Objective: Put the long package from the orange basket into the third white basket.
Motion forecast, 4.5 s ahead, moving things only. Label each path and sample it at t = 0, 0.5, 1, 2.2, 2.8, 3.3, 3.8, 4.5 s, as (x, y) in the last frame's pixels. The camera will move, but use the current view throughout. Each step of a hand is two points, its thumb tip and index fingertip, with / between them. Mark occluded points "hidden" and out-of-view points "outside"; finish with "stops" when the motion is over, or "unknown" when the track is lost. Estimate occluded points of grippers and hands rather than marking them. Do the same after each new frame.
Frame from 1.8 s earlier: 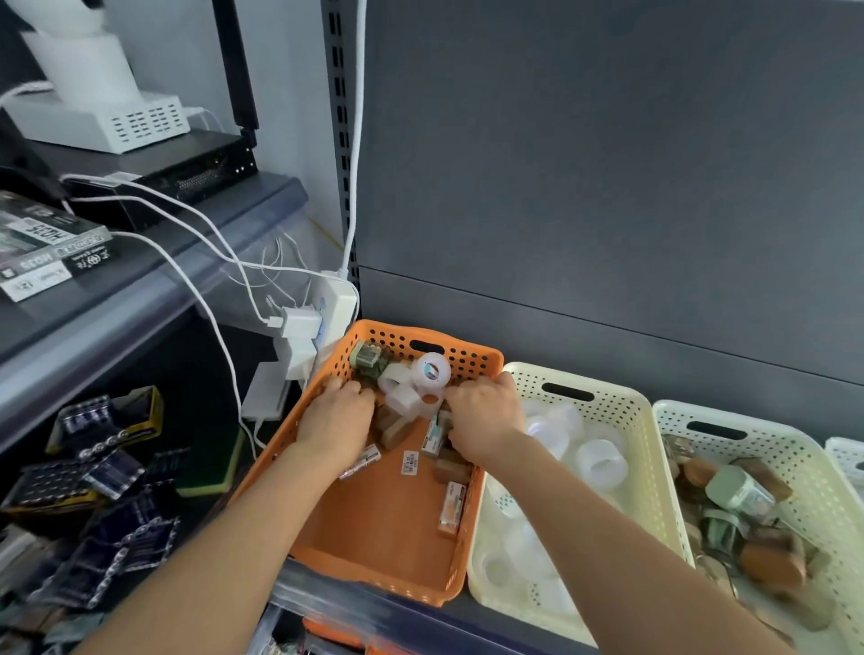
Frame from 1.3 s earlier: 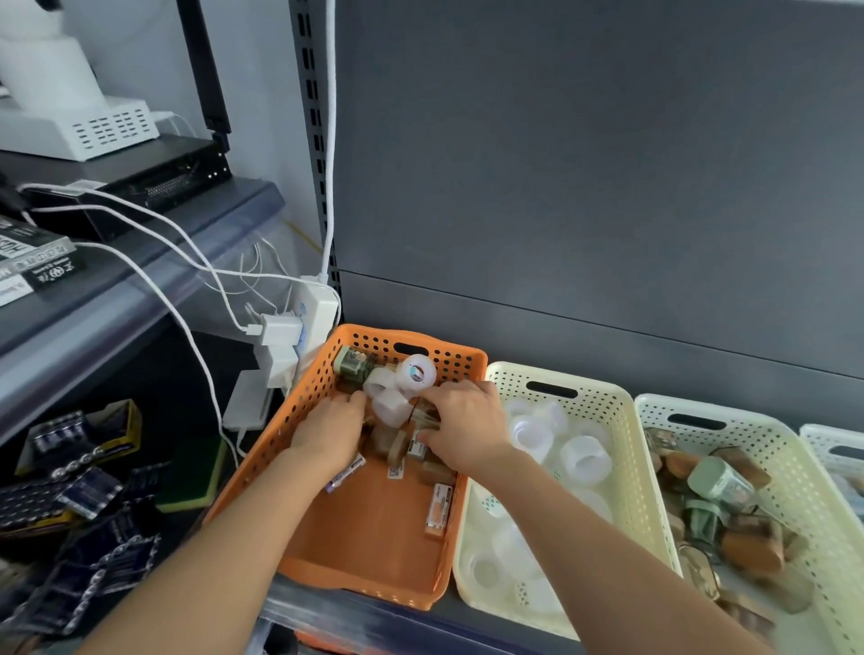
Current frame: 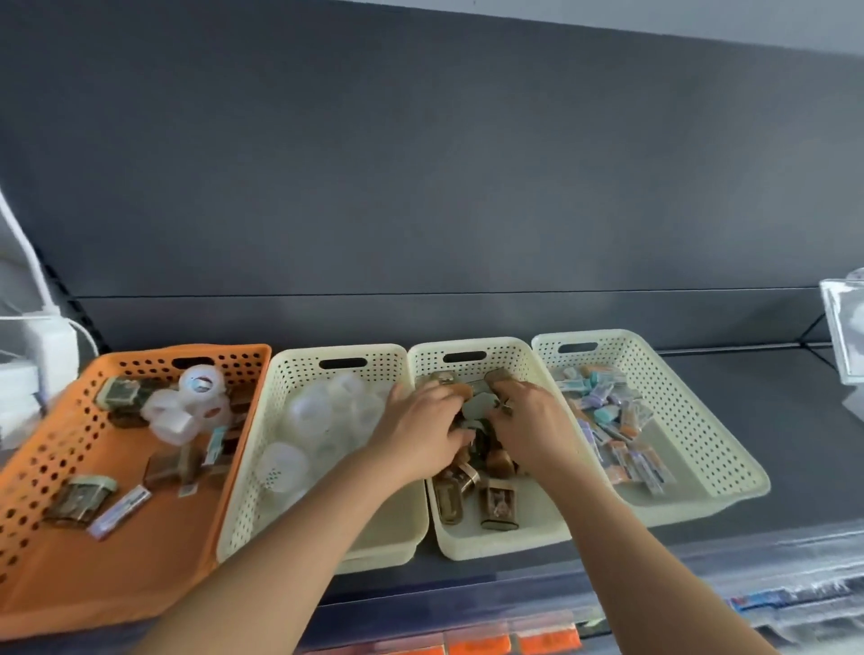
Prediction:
green pencil sharpener: (81, 500) (81, 500) hidden (140, 458) (310, 356) (462, 394) (452, 412) (452, 412)
brown pencil sharpener: hidden hidden hidden hidden (352, 351) (484, 386) hidden hidden
left hand: (475, 424)/(467, 389) (192, 440)/(202, 427) (85, 504)/(113, 476) (146, 477)/(139, 447) (321, 371)/(294, 328) (448, 405)/(458, 364) (261, 396)/(271, 369) (208, 454)/(186, 437)
right hand: (493, 403)/(489, 380) (243, 429)/(241, 408) (222, 453)/(206, 426) (229, 469)/(224, 461) (337, 360)/(360, 324) (493, 398)/(483, 368) (285, 398)/(284, 377) (230, 415)/(228, 419)

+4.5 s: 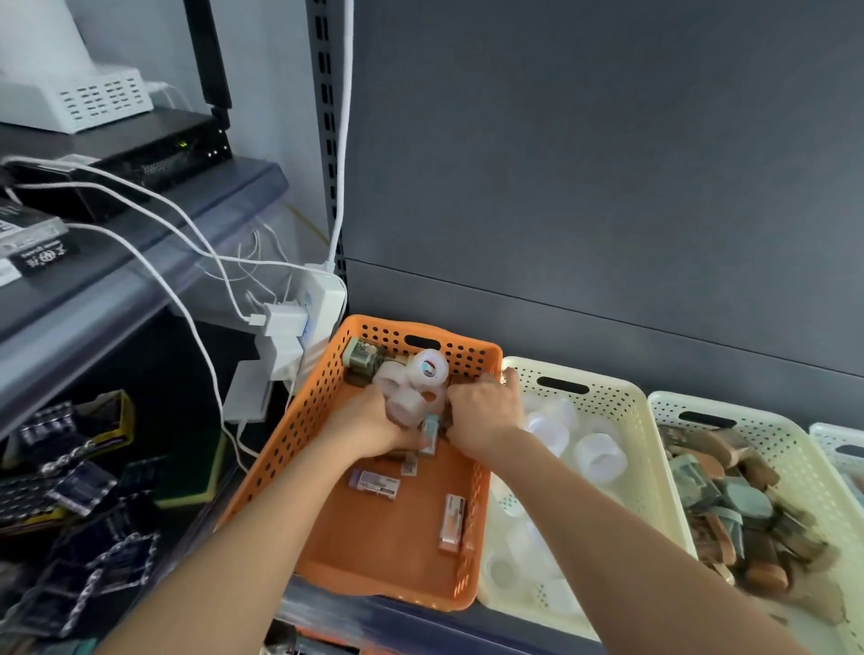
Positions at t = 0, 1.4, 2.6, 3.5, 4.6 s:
clear tape roll: (428, 369) (428, 369) (469, 343) hidden hidden
clear tape roll: (405, 405) (405, 405) (434, 358) hidden hidden
clear tape roll: (390, 378) (390, 378) hidden hidden (524, 359)
clear tape roll: (432, 398) (432, 398) (432, 398) hidden (563, 360)
left hand: (431, 440)/(408, 414) (647, 436)/(667, 421) (450, 364)/(433, 350) (432, 385)/(442, 356) (547, 378)/(527, 341)
right hand: (452, 407)/(448, 409) (693, 441)/(683, 424) (465, 348)/(477, 349) (477, 375)/(474, 381) (558, 359)/(565, 362)

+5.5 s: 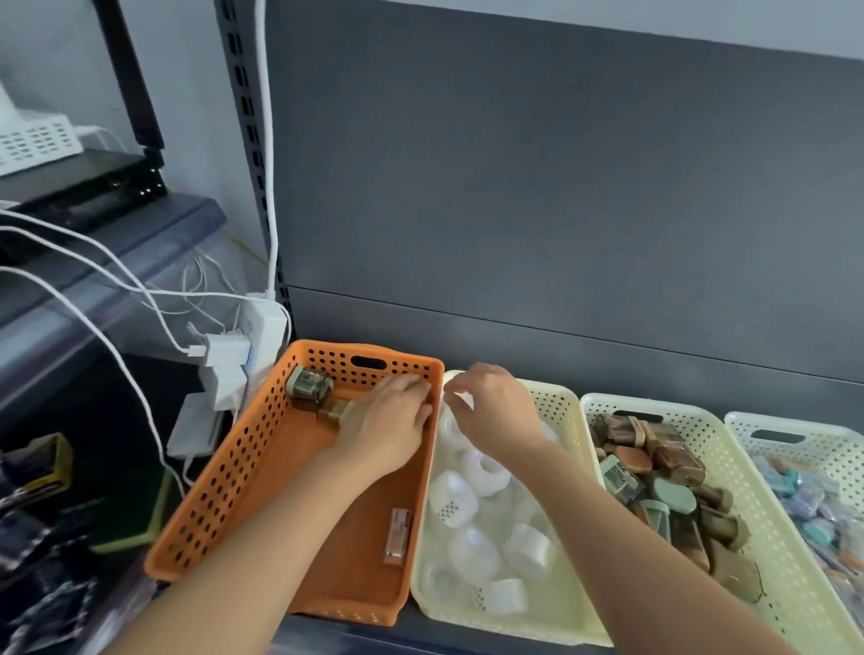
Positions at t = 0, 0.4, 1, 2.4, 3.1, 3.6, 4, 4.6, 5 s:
green pencil sharpener: (309, 386) (309, 386) (309, 386) (309, 386) (327, 402) (340, 414) (418, 377) (498, 446) (564, 503)
brown pencil sharpener: (336, 411) (336, 411) (336, 411) (336, 411) (347, 409) (356, 416) (444, 362) hidden hidden
left hand: (426, 399)/(430, 374) (311, 400)/(327, 352) (378, 367)/(363, 328) (480, 417)/(490, 402) (310, 391)/(331, 362) (341, 424)/(345, 399) (438, 390)/(435, 355) (699, 567)/(702, 495) (675, 577)/(677, 525)
right hand: (452, 387)/(446, 390) (403, 404)/(399, 399) (390, 391)/(396, 369) (544, 432)/(543, 419) (359, 433)/(350, 400) (366, 417)/(365, 414) (435, 368)/(453, 363) (735, 574)/(728, 537) (701, 572)/(700, 561)

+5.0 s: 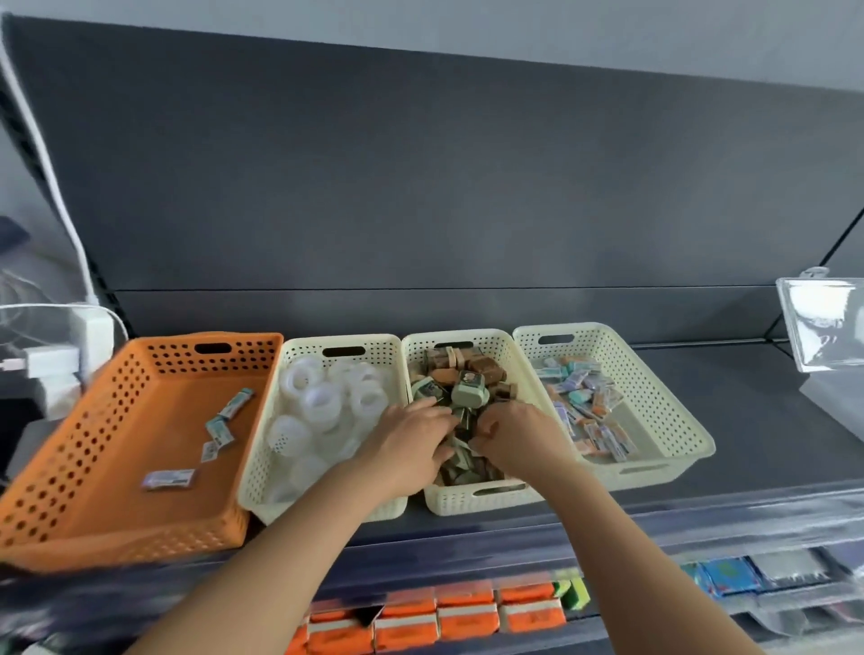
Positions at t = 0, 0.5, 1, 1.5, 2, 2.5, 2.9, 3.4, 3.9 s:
long purple-tipped package: (169, 478) (181, 479) (192, 481) (231, 488) (197, 527) (195, 542) (188, 539) (226, 409) (485, 390)
long orange-tipped package: (238, 484) (238, 484) (238, 484) (238, 484) (238, 484) (228, 523) (211, 510) (230, 384) (483, 364)
long teal-tipped package: (219, 431) (219, 431) (216, 429) (218, 428) (213, 445) (210, 403) (206, 380) (276, 347) (512, 358)
green pencil sharpener: (382, 418) (454, 457) stops
left hand: (453, 442)/(459, 409) (205, 438)/(225, 411) (180, 487)/(181, 469) (224, 493)/(238, 449) (231, 505)/(238, 491) (230, 519)/(235, 495) (199, 506)/(218, 495) (239, 395)/(230, 379) (484, 368)/(478, 356)
right hand: (472, 435)/(478, 430) (247, 424)/(248, 413) (211, 444)/(229, 403) (241, 415)/(242, 406) (226, 443)/(227, 413) (215, 406)/(214, 407) (209, 383)/(205, 377) (273, 352)/(276, 346) (508, 353)/(517, 352)

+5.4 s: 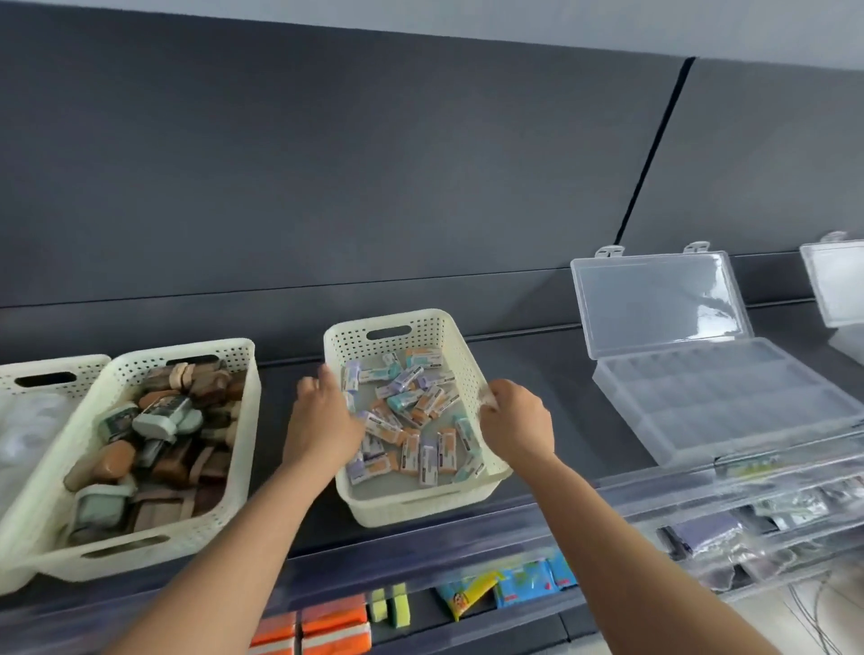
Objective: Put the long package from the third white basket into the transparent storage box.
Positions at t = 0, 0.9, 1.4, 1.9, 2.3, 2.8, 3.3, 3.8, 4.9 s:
white perforated basket of long packages: (412, 416) (577, 386) (594, 392) stops
long orange-tipped package: hidden hidden hidden hidden (547, 373) (620, 327) (627, 354) (612, 370) hidden
long orange-tipped package: hidden hidden hidden hidden (696, 371) (770, 302) (832, 303) (799, 314) (828, 305)
left hand: (354, 410)/(330, 369) (495, 376)/(498, 367) (518, 395)/(496, 364) (535, 410)/(539, 400) (547, 383)/(556, 359) (627, 324)/(627, 311) (634, 342)/(635, 337) (623, 352)/(618, 352) (582, 328)/(583, 329)
right hand: (500, 412)/(491, 415) (632, 381)/(636, 386) (623, 384)/(622, 365) (592, 431)/(577, 410) (587, 412)/(572, 397) (657, 322)/(649, 315) (661, 340)/(651, 345) (644, 351)/(634, 355) (621, 347)/(606, 339)

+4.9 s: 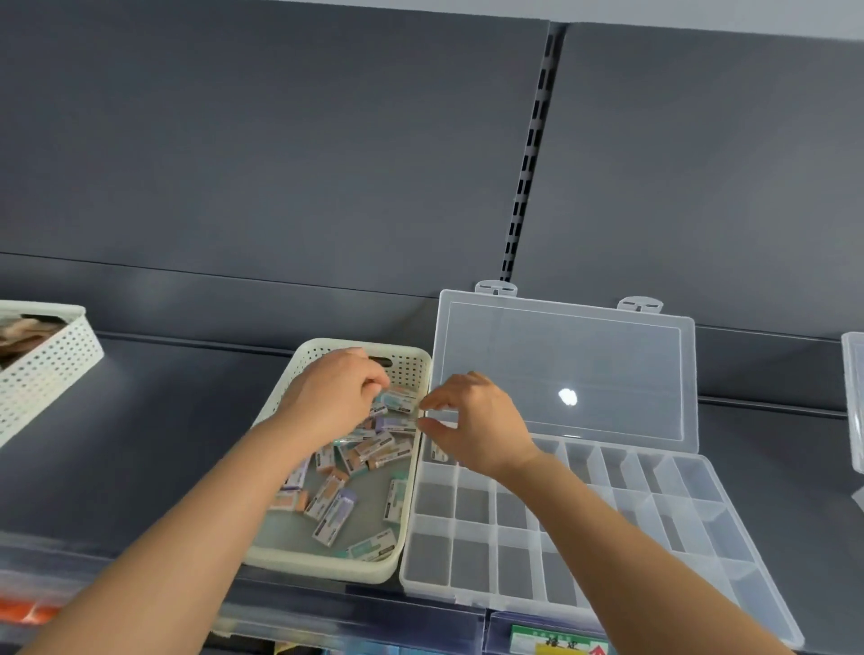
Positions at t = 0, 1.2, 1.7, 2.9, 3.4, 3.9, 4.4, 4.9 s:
long orange-tipped package: hidden (444, 394) (518, 451) (510, 453) (510, 453) (510, 453) (510, 453) hidden
long orange-tipped package: hidden (480, 386) (549, 448) (550, 467) (549, 461) (549, 461) (549, 461) hidden
long orange-tipped package: (286, 500) (286, 500) (286, 500) (286, 500) (282, 501) (366, 449) (464, 388) (608, 449)
long orange-tipped package: hidden hidden hidden hidden (379, 468) (438, 426) (499, 383) (624, 442)
left hand: (379, 378)/(392, 379) (447, 389)/(448, 383) (528, 422)/(528, 424) (522, 427)/(517, 419) (310, 487)/(325, 477) (301, 484)/(309, 479) (465, 375)/(473, 369) (594, 423)/(604, 429)
right hand: (417, 415)/(416, 400) (479, 373)/(476, 372) (550, 434)/(548, 430) (531, 440)/(536, 423) (371, 448)/(368, 435) (368, 451)/(368, 449) (500, 368)/(498, 369) (628, 425)/(627, 423)

